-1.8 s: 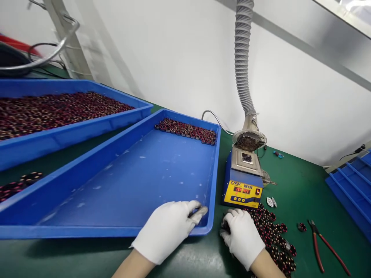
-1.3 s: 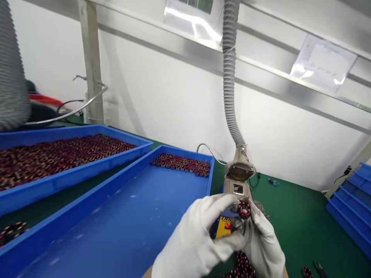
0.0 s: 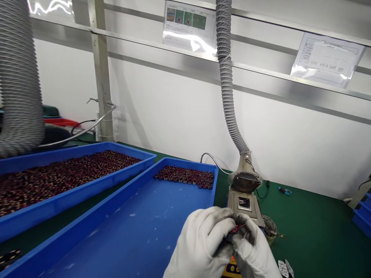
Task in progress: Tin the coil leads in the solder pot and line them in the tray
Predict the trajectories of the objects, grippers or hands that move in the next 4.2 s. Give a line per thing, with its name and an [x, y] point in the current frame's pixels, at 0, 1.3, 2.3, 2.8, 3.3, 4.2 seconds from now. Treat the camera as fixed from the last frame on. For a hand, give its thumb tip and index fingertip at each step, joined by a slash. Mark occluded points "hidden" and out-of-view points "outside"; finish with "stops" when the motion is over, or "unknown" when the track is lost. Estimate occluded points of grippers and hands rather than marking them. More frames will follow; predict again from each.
red-wound ring coil: [234, 231] [232, 230] [228, 233] [238, 223] [234, 234] [228, 240]
left hand: [229, 236]/[236, 224] [229, 244]/[236, 218] [215, 232]/[221, 221] [207, 221]/[211, 216] [212, 216]/[213, 206] [215, 214]/[216, 203]
right hand: [237, 235]/[234, 219] [238, 225]/[228, 220] [236, 232]/[235, 224] [230, 232]/[241, 221] [228, 237]/[234, 241] [225, 242]/[227, 247]

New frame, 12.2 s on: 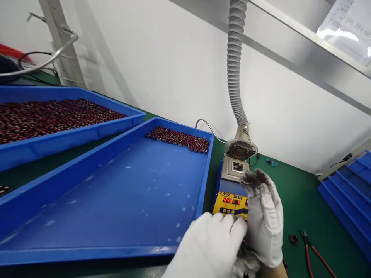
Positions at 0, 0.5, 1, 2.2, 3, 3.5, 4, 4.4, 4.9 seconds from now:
dark copper-wound ring coil: hidden hidden [241, 230] [233, 190] [232, 192] [228, 196] [231, 194] [231, 196] [231, 198]
left hand: [233, 246]/[238, 241] [265, 227]/[267, 237] [226, 193]/[224, 192] [231, 193]/[239, 184] [227, 193]/[233, 190] [224, 190]/[229, 191] [223, 192]/[229, 190] [209, 180]/[213, 175] [208, 186]/[216, 179]
right hand: [260, 184]/[259, 169] [228, 231]/[222, 228] [225, 233]/[228, 229] [234, 190]/[231, 179] [237, 193]/[226, 183] [235, 196]/[226, 184] [236, 196]/[230, 184] [239, 200]/[230, 188] [238, 200]/[233, 186]

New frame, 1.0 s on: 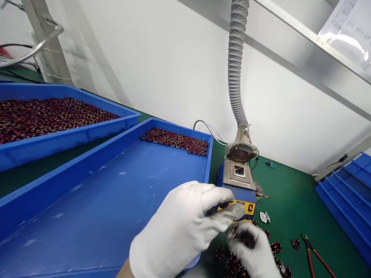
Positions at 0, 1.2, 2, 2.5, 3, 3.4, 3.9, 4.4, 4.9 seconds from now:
dark copper-wound ring coil: [246, 239] [241, 200] [240, 202] [237, 207] [238, 204] [238, 206] [238, 207] [241, 211] [245, 197]
left hand: [235, 205]/[233, 203] [239, 204]/[248, 194] [235, 204]/[242, 200] [233, 201]/[238, 203] [231, 203]/[237, 201] [216, 192]/[220, 186] [215, 198]/[225, 191] [221, 201]/[234, 204] [220, 195]/[230, 203]
right hand: [229, 242]/[233, 238] [243, 201]/[238, 187] [246, 204]/[233, 192] [243, 207]/[232, 192] [244, 206]/[237, 193] [247, 211]/[236, 196] [245, 210]/[238, 193] [249, 210]/[239, 199] [243, 205]/[251, 195]

